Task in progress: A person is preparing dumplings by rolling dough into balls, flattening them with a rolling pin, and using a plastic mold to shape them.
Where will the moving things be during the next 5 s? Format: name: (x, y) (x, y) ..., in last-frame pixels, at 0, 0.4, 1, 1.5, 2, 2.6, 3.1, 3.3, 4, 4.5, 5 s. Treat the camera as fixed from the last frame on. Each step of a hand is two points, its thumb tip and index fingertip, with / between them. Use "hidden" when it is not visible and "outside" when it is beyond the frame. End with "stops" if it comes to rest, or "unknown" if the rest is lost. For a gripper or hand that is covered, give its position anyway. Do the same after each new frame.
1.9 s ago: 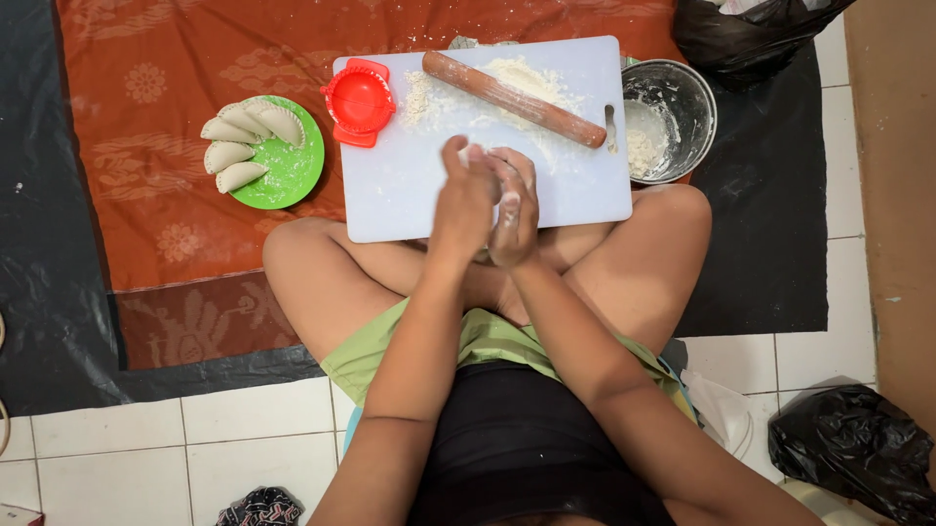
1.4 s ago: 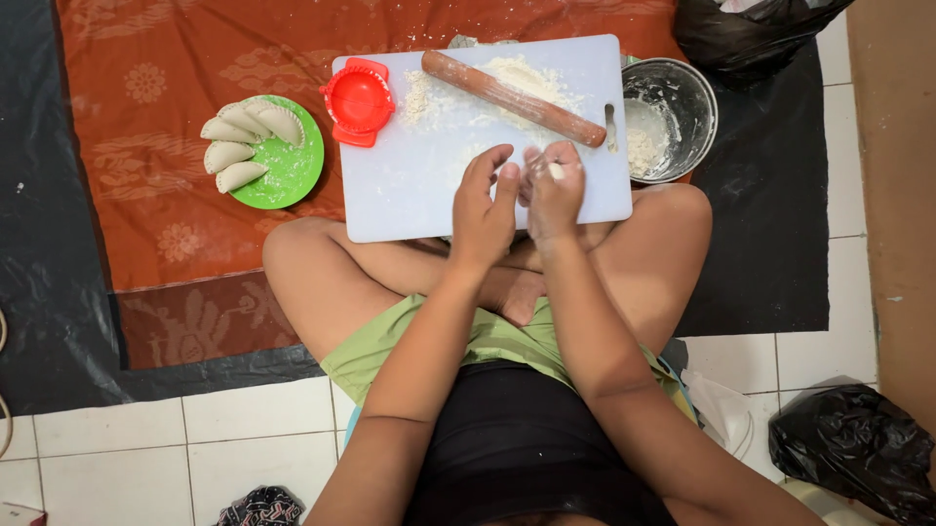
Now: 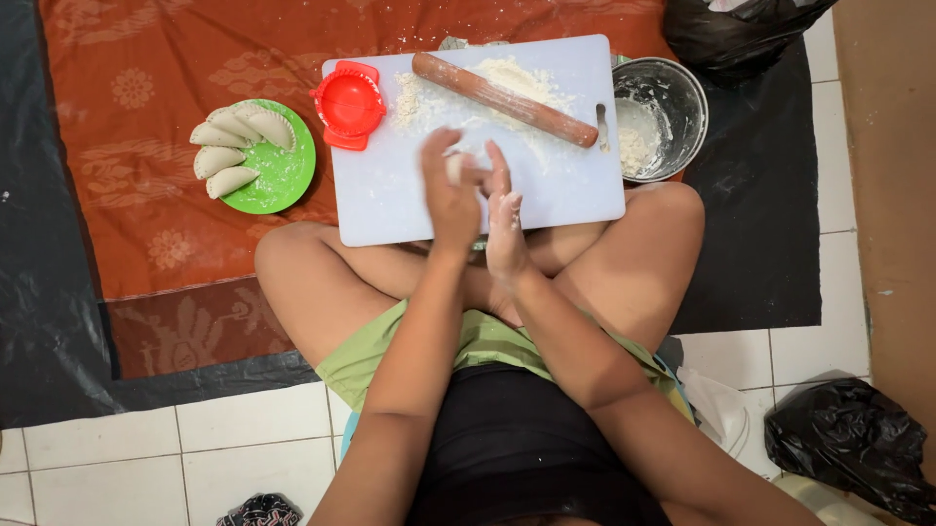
white dough ball: (456, 168) (463, 185) (517, 182) (451, 187) (543, 182) (426, 182) (533, 189) (517, 179) (499, 195) (488, 187) (477, 179)
left hand: (465, 158)/(457, 133) (429, 150)/(461, 165) (498, 169)/(503, 151) (420, 149)/(459, 180) (481, 157)/(488, 144) (458, 154)/(455, 182) (467, 156)/(480, 147) (513, 183)/(519, 157) (461, 146)/(477, 132) (491, 171)/(492, 144) (457, 145)/(465, 159)
right hand: (517, 195)/(492, 140) (493, 226)/(460, 173) (530, 159)/(536, 146) (516, 212)/(479, 169) (523, 158)/(520, 181) (531, 212)/(483, 174) (491, 173)/(518, 193) (535, 158)/(525, 141) (500, 205)/(482, 170) (533, 167)/(512, 133) (508, 211)/(479, 160)

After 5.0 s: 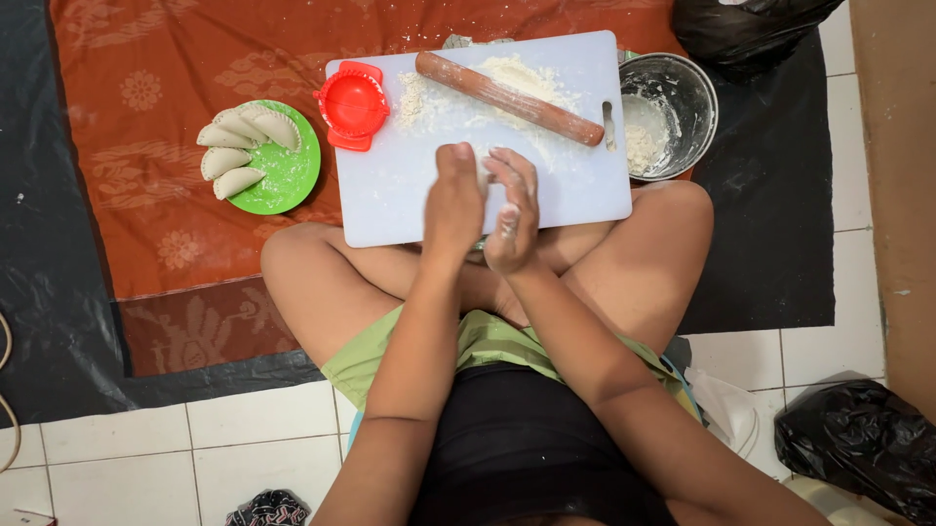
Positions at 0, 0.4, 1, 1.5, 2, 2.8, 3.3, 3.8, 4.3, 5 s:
white dough ball: (480, 178) (543, 183) (433, 178) (531, 183) (457, 166) (554, 178) (452, 172) (488, 175) (523, 177) (474, 182)
left hand: (459, 144)/(468, 158) (483, 162)/(491, 152) (460, 147)/(454, 169) (496, 160)/(495, 148) (463, 147)/(464, 124) (515, 166)/(504, 160) (461, 158)/(469, 151) (486, 151)/(476, 138) (509, 175)/(505, 141) (442, 152)/(466, 162)
right hand: (511, 211)/(481, 159) (511, 162)/(521, 186) (545, 177)/(500, 157) (503, 164)/(511, 176) (547, 189)/(507, 135) (555, 152)/(533, 184) (544, 166)/(501, 130) (499, 181)/(488, 172) (555, 153)/(533, 151) (504, 237)/(472, 174)

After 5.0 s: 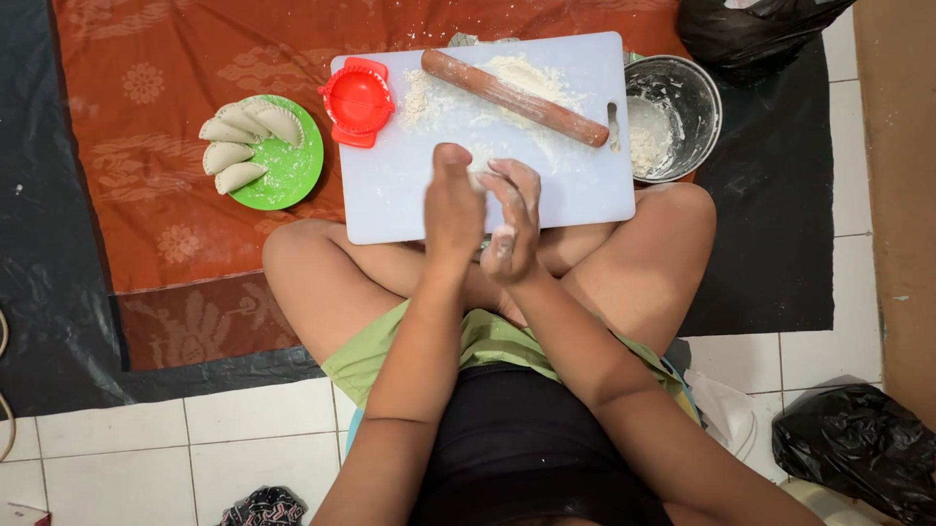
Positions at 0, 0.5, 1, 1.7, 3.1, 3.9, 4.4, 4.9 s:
white dough ball: (477, 181) (552, 181) (453, 182) (537, 196) (521, 180) (465, 192) (536, 179) (420, 176)
left hand: (446, 151)/(469, 161) (501, 162)/(507, 147) (425, 153)/(451, 151) (464, 158)/(474, 147) (468, 163)/(470, 150) (432, 153)/(458, 166) (488, 166)/(493, 151) (446, 150)/(449, 183)
right hand: (507, 236)/(476, 174) (510, 163)/(537, 182) (547, 178)/(501, 152) (522, 175)/(518, 190) (480, 167)/(506, 182) (499, 235)/(472, 179) (508, 157)/(518, 181) (526, 190)/(488, 168)

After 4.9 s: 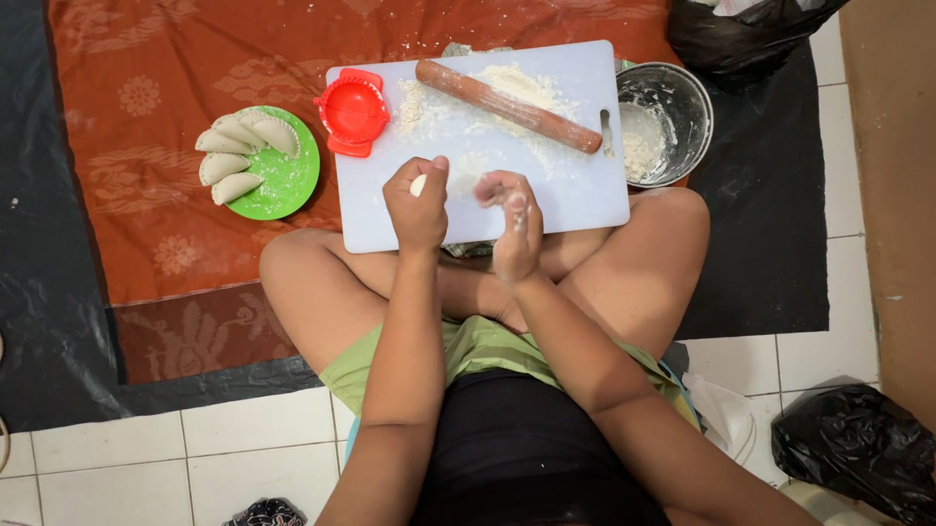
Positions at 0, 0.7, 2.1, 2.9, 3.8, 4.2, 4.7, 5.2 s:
white dough ball: (418, 184) (519, 191) (461, 173) (534, 206) (534, 201) (534, 198) (436, 188) (539, 190)
left hand: (444, 159)/(447, 191) (504, 179)/(502, 155) (464, 154)/(467, 138) (496, 162)/(500, 156) (490, 157)/(472, 149) (503, 174)/(504, 158) (444, 158)/(448, 182) (502, 173)/(504, 155)
right hand: (523, 197)/(485, 176) (556, 162)/(522, 168) (537, 188)/(489, 145) (549, 163)/(535, 197) (514, 191)/(487, 178) (530, 188)/(518, 196) (544, 201)/(498, 164) (508, 173)/(519, 185)

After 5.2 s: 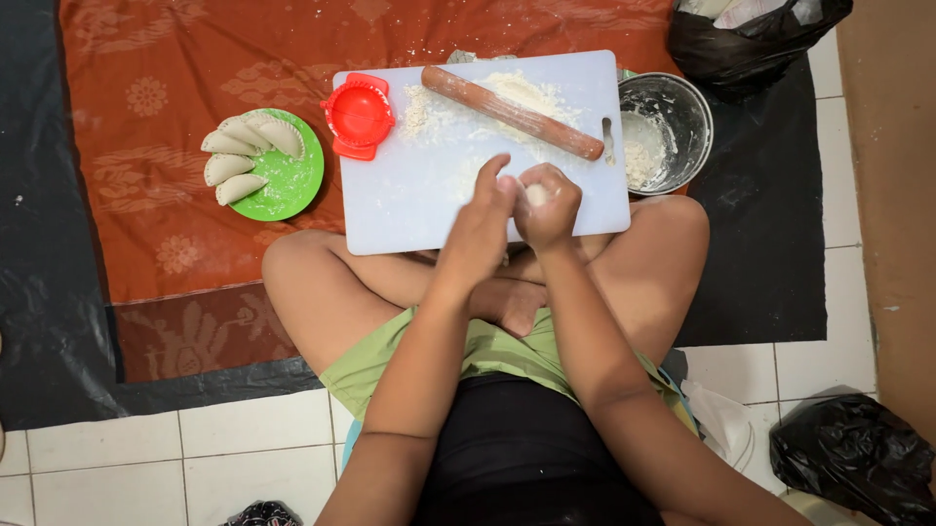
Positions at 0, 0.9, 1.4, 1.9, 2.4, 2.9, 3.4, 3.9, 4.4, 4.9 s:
white dough ball: (537, 194) (473, 194) (529, 183) (457, 159) (493, 166) (525, 172) (472, 154) (495, 160) (465, 136) (480, 162)
left hand: (503, 176)/(504, 160) (450, 152)/(477, 186) (465, 164)/(483, 168) (472, 142)/(473, 153) (481, 117)/(480, 119) (480, 170)/(487, 156) (454, 122)/(477, 135) (446, 104)/(468, 105) (475, 126)/(473, 114) (454, 117)/(482, 133)
right hand: (507, 178)/(518, 190) (516, 233)/(486, 182) (492, 174)/(517, 185) (524, 172)/(489, 146) (500, 154)/(482, 150) (501, 172)/(518, 173) (556, 158)/(511, 135) (473, 144)/(481, 150) (524, 152)/(495, 114) (490, 180)/(477, 130)

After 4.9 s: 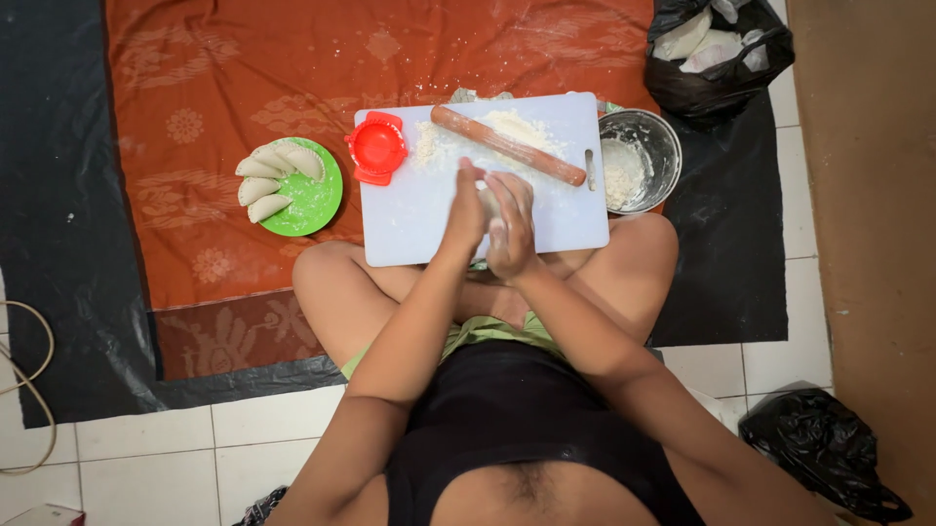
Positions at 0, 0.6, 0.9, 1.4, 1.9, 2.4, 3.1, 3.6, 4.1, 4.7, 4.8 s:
white dough ball: (487, 202) (459, 191) (445, 185) (520, 202) (498, 205) (480, 208) (477, 203) (475, 200) hidden hidden hidden
left hand: (463, 160)/(487, 170) (500, 190)/(500, 168) (468, 167)/(467, 180) (541, 207)/(532, 183) (501, 199)/(506, 184) (455, 173)/(477, 186) (492, 192)/(485, 167) (447, 161)/(474, 180) (386, 177)/(418, 186) (388, 184)/(411, 193) (389, 183)/(411, 193)
right hand: (497, 224)/(484, 178) (522, 189)/(499, 187) (542, 197)/(485, 182) (550, 192)/(514, 190) (533, 189)/(492, 178) (495, 239)/(479, 195) (535, 188)/(507, 173) (496, 223)/(477, 189) (454, 177)/(473, 182) (452, 182)/(445, 160) (439, 160)/(431, 142)

